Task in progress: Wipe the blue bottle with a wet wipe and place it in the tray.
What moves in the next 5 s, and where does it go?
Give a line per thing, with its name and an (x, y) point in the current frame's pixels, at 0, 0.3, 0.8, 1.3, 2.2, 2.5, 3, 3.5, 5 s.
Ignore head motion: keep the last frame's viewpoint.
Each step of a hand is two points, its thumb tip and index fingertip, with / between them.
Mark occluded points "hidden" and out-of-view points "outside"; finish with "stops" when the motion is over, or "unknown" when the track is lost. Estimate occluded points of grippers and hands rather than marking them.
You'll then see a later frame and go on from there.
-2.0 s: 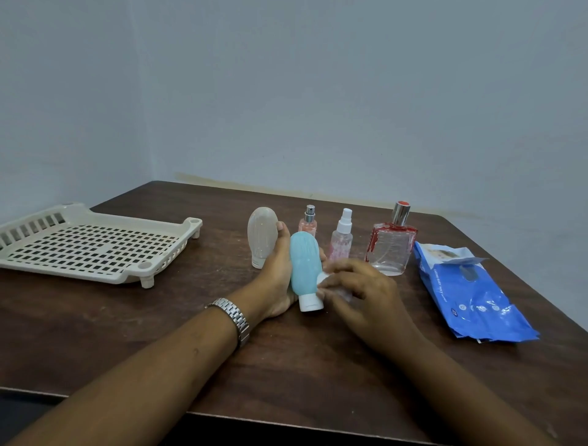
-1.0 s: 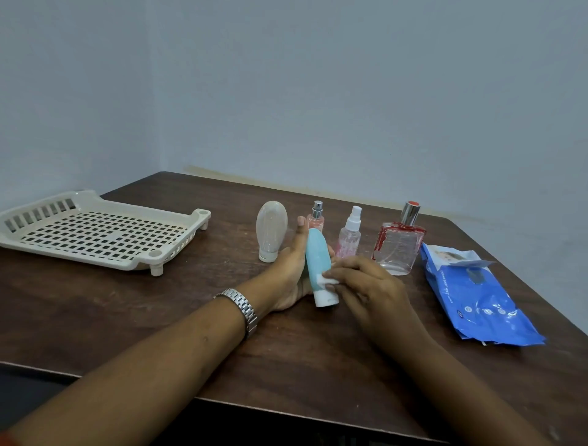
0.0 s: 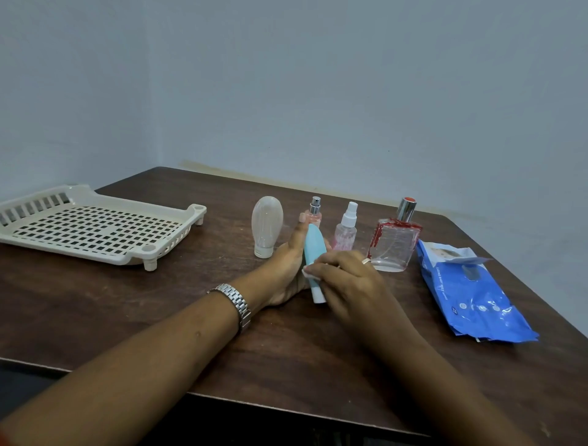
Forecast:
blue squeeze bottle: (315, 257) (317, 260) (316, 258) (317, 258) (315, 261) (311, 262) (307, 261) (309, 264) (316, 272)
white wet wipe: (309, 272) (321, 269) (310, 275) (311, 276) (322, 270) (315, 275) (320, 277) (322, 273) (338, 258)
left hand: (306, 213)/(331, 250) (307, 213)/(332, 249) (310, 213)/(334, 248) (307, 212)/(334, 249) (292, 211)/(334, 246) (289, 211)/(329, 249) (282, 208)/(337, 242) (286, 210)/(329, 255) (297, 213)/(344, 263)
right hand: (319, 277)/(306, 270) (329, 272)/(317, 264) (321, 278)/(306, 273) (319, 287)/(306, 282) (334, 276)/(320, 270) (329, 280)/(313, 275) (329, 280)/(318, 279) (331, 279)/(318, 270) (339, 263)/(336, 246)

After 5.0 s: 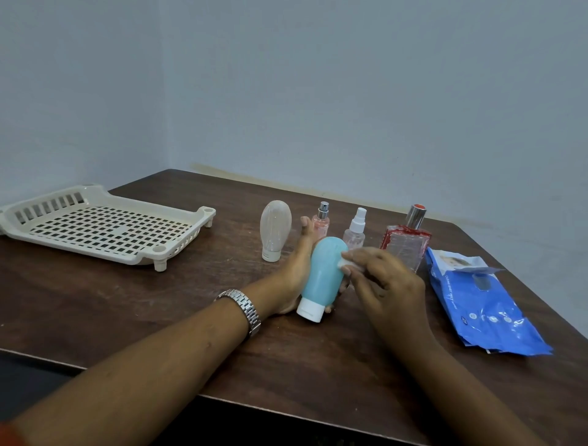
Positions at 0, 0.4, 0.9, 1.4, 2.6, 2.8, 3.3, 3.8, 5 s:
white wet wipe: (346, 263) (345, 260) (350, 241) (331, 232) (330, 253) (322, 272) (308, 267) (312, 250) (337, 281)
left hand: (306, 218)/(352, 269) (310, 217)/(360, 268) (310, 217)/(355, 280) (314, 216)/(355, 273) (321, 223)/(346, 252) (318, 226)/(342, 262) (317, 225)/(342, 263) (306, 218)/(345, 257) (292, 211)/(360, 246)
right hand: (347, 268)/(344, 251) (348, 263)/(345, 248) (346, 236)/(343, 228) (316, 232)/(311, 232) (333, 257)/(321, 229) (330, 279)/(317, 258) (319, 281)/(308, 265) (320, 258)/(307, 253) (342, 288)/(332, 273)

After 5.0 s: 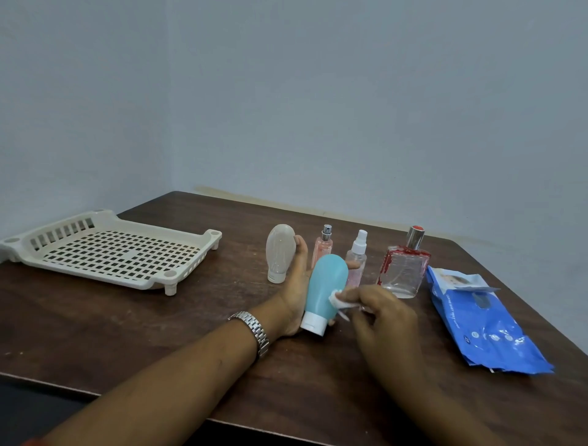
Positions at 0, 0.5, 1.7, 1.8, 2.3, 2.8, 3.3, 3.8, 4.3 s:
blue squeeze bottle: (324, 292) (319, 288) (341, 302) (342, 304) (366, 320) (349, 319) (348, 313) (348, 290) (332, 277)
white wet wipe: (342, 303) (337, 295) (361, 271) (362, 271) (413, 308) (350, 296) (353, 279) (391, 272) (346, 293)
left hand: (297, 235)/(362, 267) (295, 233)/(354, 267) (341, 257)/(367, 270) (339, 258)/(369, 274) (341, 260)/(356, 267) (335, 257)/(350, 267) (344, 263)/(345, 254) (331, 251)/(344, 270) (298, 244)/(334, 267)
right hand: (347, 309)/(337, 295) (339, 300)/(330, 287) (357, 271)/(348, 263) (359, 272)/(348, 264) (401, 307)/(398, 301) (357, 320)/(352, 309) (357, 280)/(353, 283) (384, 265)/(369, 266) (337, 293)/(323, 292)

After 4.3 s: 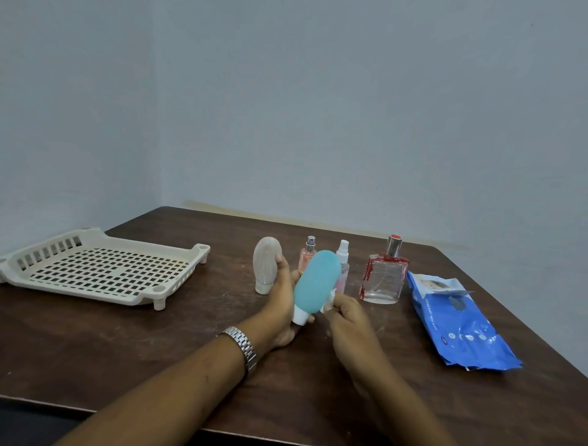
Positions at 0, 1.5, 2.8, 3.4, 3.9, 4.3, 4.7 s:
blue squeeze bottle: (317, 285) (310, 310) (314, 311) (308, 304) stops
white wet wipe: (329, 300) (309, 313) (333, 278) (329, 305) (320, 285) (317, 323) (301, 310)
left hand: (283, 255)/(319, 275) (286, 252)/(344, 287) (291, 252)/(343, 286) (297, 252)/(335, 292) (287, 250)/(335, 287) (281, 250)/(333, 292) (286, 249)/(324, 290)
right hand: (321, 300)/(308, 300) (316, 323)/(302, 311) (339, 278)/(326, 271) (336, 310)/(321, 297) (325, 291)/(316, 278) (323, 319)/(309, 313) (311, 313)/(296, 306)

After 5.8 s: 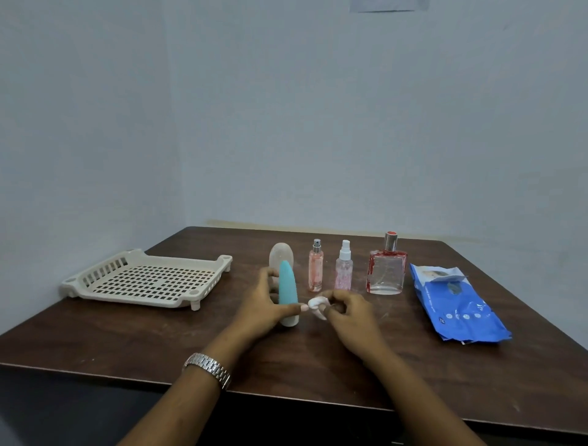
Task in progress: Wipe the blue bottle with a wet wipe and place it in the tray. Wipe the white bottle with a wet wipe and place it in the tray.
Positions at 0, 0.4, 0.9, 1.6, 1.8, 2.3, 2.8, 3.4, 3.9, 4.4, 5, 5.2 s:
blue squeeze bottle: (288, 292) (194, 266) (98, 257) (94, 266) stops
white squeeze bottle: (278, 258) (278, 258) (278, 258) (278, 258) (278, 258) (278, 258) (278, 258) (282, 268) (311, 285) (311, 280) (305, 280) (298, 283)
white wet wipe: (319, 305) (247, 291) (219, 266) (220, 271) (221, 271) (220, 270) (273, 281) (313, 285) (332, 273) (332, 273) (324, 280) (320, 284)
left hand: (309, 307)/(284, 273) (218, 277)/(188, 254) (127, 261)/(89, 251) (118, 270)/(81, 265) (114, 269)/(77, 265) (119, 272)/(63, 259) (236, 252)/(220, 222) (290, 291)/(277, 260) (315, 314)/(314, 297) (320, 307)/(317, 281) (301, 263)/(307, 260) (282, 252)/(299, 254)
right hand: (319, 305)/(312, 302) (249, 285)/(244, 283) (225, 269)/(219, 262) (223, 272)/(221, 262) (224, 274)/(222, 263) (225, 272)/(223, 262) (279, 291)/(269, 279) (314, 293)/(316, 288) (329, 277)/(332, 268) (331, 271)/(335, 264) (323, 280)/(322, 269) (318, 286)/(317, 274)

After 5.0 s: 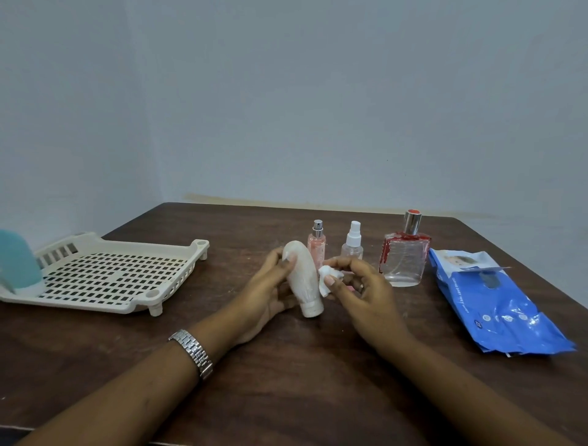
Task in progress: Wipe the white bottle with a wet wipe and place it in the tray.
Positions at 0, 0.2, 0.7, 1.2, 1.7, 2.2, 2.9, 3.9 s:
white squeeze bottle: (302, 278) (293, 280) (288, 282) (288, 280) (287, 280) (288, 279) (292, 283) (285, 292)
white wet wipe: (328, 279) (322, 284) (312, 293) (302, 296) hidden hidden (306, 292) (304, 294)
left hand: (297, 256)/(304, 250) (271, 241)/(295, 242) (265, 245)/(291, 246) (266, 246)/(288, 251) (268, 246)/(289, 250) (267, 246)/(290, 251) (269, 246)/(293, 252) (272, 241)/(299, 260)
right hand: (326, 279)/(325, 264) (319, 285)/(318, 270) (308, 298)/(305, 287) (304, 296)/(296, 289) (298, 300)/(291, 296) (299, 305)/(290, 298) (311, 291)/(303, 287) (303, 299)/(298, 292)

